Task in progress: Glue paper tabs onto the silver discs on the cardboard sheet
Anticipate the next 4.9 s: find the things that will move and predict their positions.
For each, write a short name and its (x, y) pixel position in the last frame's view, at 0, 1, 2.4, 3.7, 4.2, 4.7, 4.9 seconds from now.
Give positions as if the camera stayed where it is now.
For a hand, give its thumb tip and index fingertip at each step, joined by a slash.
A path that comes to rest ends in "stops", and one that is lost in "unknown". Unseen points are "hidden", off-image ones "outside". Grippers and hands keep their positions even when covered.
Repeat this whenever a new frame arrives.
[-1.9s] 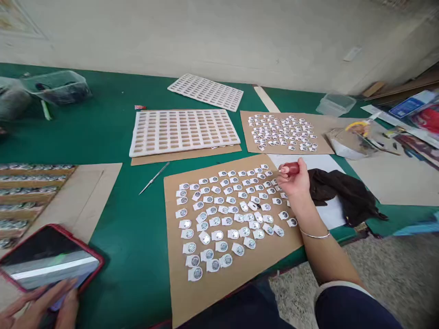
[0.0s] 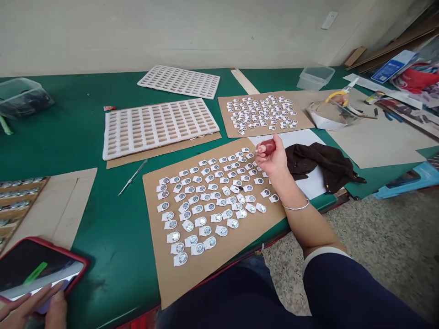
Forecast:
red glue squeeze bottle: (268, 147) (266, 149) (203, 133) (168, 155) (168, 159) stops
thin metal pick tool: (132, 177) (132, 177) (157, 200) (176, 202) (179, 206) stops
right hand: (278, 131)/(266, 145) (274, 136)/(264, 145) (200, 115)/(195, 131) (150, 161)/(165, 162) (151, 168)/(164, 164) stops

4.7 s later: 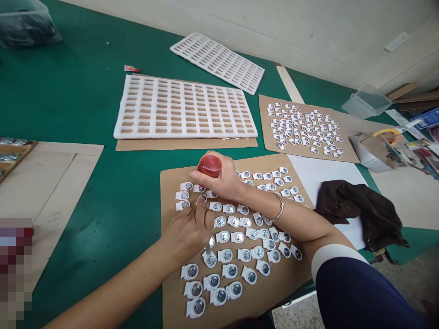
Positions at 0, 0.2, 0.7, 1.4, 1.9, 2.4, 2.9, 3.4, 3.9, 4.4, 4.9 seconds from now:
red glue squeeze bottle: (210, 166) (211, 165) (210, 164) (212, 162) (210, 164) (209, 169) (237, 172) (229, 183) stops
thin metal pick tool: (206, 228) (205, 229) (206, 227) (205, 227) (202, 223) (191, 220) (182, 183) (178, 183) stops
left hand: (202, 213)/(206, 215) (203, 213)/(206, 215) (202, 213)/(206, 217) (203, 212)/(206, 215) (203, 211)/(204, 215) (197, 207)/(198, 211) (202, 190)/(193, 192) (201, 189)/(191, 192) stops
right hand: (187, 176)/(201, 171) (188, 175)/(201, 170) (188, 173)/(202, 168) (190, 169)/(205, 166) (189, 171)/(202, 166) (189, 180)/(201, 170) (218, 176)/(225, 164) (211, 190)/(217, 179) stops

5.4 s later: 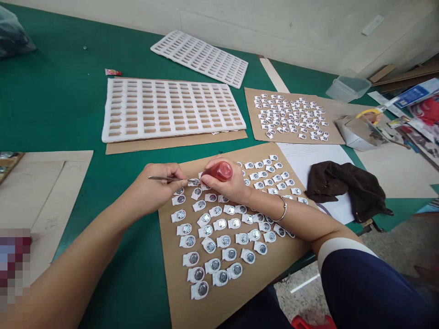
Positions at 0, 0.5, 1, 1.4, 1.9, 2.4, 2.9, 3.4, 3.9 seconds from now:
red glue squeeze bottle: (219, 171) (221, 170) (221, 169) (221, 168) (221, 167) (221, 166) (222, 167) (222, 167) (227, 162)
right hand: (201, 178)/(208, 173) (203, 176)/(209, 172) (203, 175)/(210, 172) (203, 173)/(210, 170) (203, 172)/(210, 168) (203, 171)/(210, 168) (204, 172)/(211, 168) (204, 172)/(211, 168) (208, 165)/(216, 161)

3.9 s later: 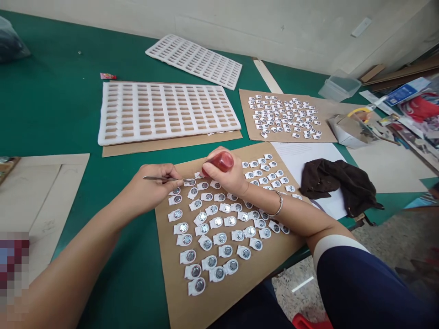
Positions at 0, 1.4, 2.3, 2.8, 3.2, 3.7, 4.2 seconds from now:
red glue squeeze bottle: (221, 162) (235, 147) (239, 143) (231, 144) (223, 142) (194, 167) (194, 175)
thin metal pick tool: (163, 179) (161, 214) (162, 221) (165, 215) (179, 218) (199, 225) (196, 223)
left hand: (187, 181)/(179, 184) (177, 208)/(177, 202) (178, 212)/(179, 206) (183, 205)/(182, 204) (186, 209)/(189, 211) (189, 217)/(197, 223) (187, 218)/(195, 222)
right hand: (202, 164)/(210, 160) (226, 136)/(227, 137) (232, 132)/(231, 135) (219, 134)/(221, 135) (208, 133)/(216, 135) (173, 173)/(185, 168) (173, 186)/(185, 179)

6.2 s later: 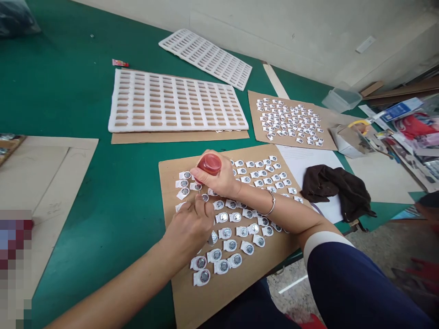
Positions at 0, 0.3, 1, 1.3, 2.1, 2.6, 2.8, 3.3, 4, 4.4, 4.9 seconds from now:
red glue squeeze bottle: (209, 165) (210, 164) (211, 163) (211, 163) (221, 167) (227, 175) stops
thin metal pick tool: (205, 214) (205, 213) (202, 210) (190, 218) (181, 196) (175, 180) stops
left hand: (200, 207)/(205, 215) (199, 207)/(204, 213) (196, 207)/(202, 216) (194, 206)/(199, 207) unknown
right hand: (188, 172)/(200, 169) (188, 170)/(200, 167) (190, 169)/(201, 165) (190, 169)/(202, 166) (201, 175)/(210, 162) (208, 185)/(213, 173) (207, 186)/(212, 175) (206, 186)/(212, 176) (206, 187)/(212, 176) (207, 184)/(213, 177) (208, 182)/(214, 176)

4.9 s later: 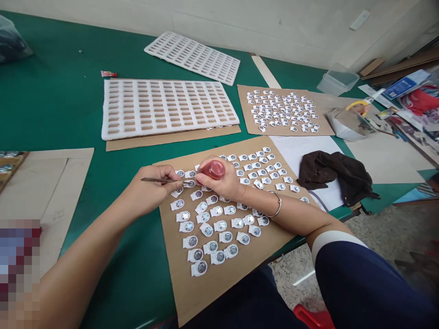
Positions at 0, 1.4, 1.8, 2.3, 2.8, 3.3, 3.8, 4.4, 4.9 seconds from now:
red glue squeeze bottle: (213, 170) (213, 167) (214, 167) (214, 166) (220, 150) (218, 153) (296, 112) (360, 173) (356, 179)
thin metal pick tool: (162, 180) (162, 180) (161, 180) (162, 180) (165, 209) (179, 227) (235, 189) (294, 149) (316, 163)
left hand: (186, 183)/(179, 186) (186, 183)/(178, 185) (186, 183)/(178, 185) (186, 184)/(178, 185) (189, 200)/(187, 200) (192, 214)/(195, 209) unknown
right hand: (195, 178)/(201, 172) (196, 173)/(202, 169) (197, 172)/(202, 168) (197, 172)/(203, 167) (211, 137)/(212, 145) (201, 146)/(209, 145) (311, 91)/(282, 111) (370, 164)/(352, 169) (364, 170)/(351, 175)

